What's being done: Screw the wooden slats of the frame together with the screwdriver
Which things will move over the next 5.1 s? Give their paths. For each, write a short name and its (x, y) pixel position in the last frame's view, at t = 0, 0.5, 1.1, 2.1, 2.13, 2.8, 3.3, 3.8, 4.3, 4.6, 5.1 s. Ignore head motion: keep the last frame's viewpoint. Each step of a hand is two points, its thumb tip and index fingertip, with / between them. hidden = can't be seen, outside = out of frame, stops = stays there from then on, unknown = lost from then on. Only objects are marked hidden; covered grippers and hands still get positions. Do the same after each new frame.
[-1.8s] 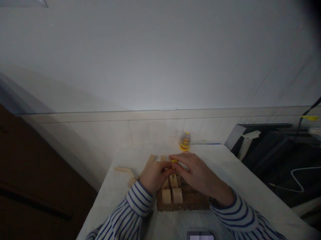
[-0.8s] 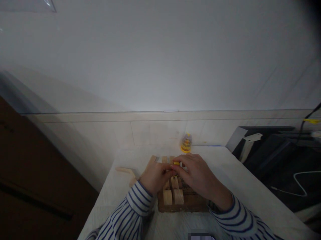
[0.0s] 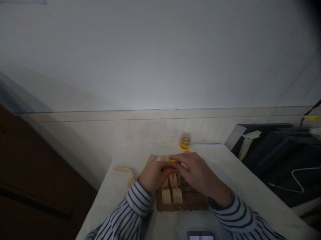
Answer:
left hand: (175, 170)/(177, 169) (175, 171)/(179, 170) (174, 170)/(174, 171) (175, 171)/(178, 174) (175, 171)/(178, 173) (175, 170)/(175, 172) (175, 171)/(176, 173) (176, 172)/(175, 171) (175, 171)/(175, 174) (176, 171)/(177, 176) (175, 170)/(177, 169)
right hand: (173, 164)/(168, 159) (172, 164)/(173, 161) (172, 164)/(170, 160) (172, 165)/(174, 164) (172, 165)/(174, 164) (174, 164)/(169, 160) (173, 165)/(174, 164) (173, 166)/(173, 164) (174, 166)/(170, 161) (172, 166)/(173, 164) (177, 164)/(175, 160)

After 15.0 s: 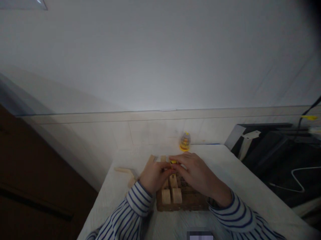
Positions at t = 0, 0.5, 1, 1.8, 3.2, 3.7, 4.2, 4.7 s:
right hand: (174, 165)/(168, 160) (173, 166)/(171, 162) (173, 165)/(174, 163) (173, 165)/(169, 161) (176, 165)/(168, 160) (174, 166)/(174, 161) (175, 166)/(171, 157) (175, 164)/(169, 159)

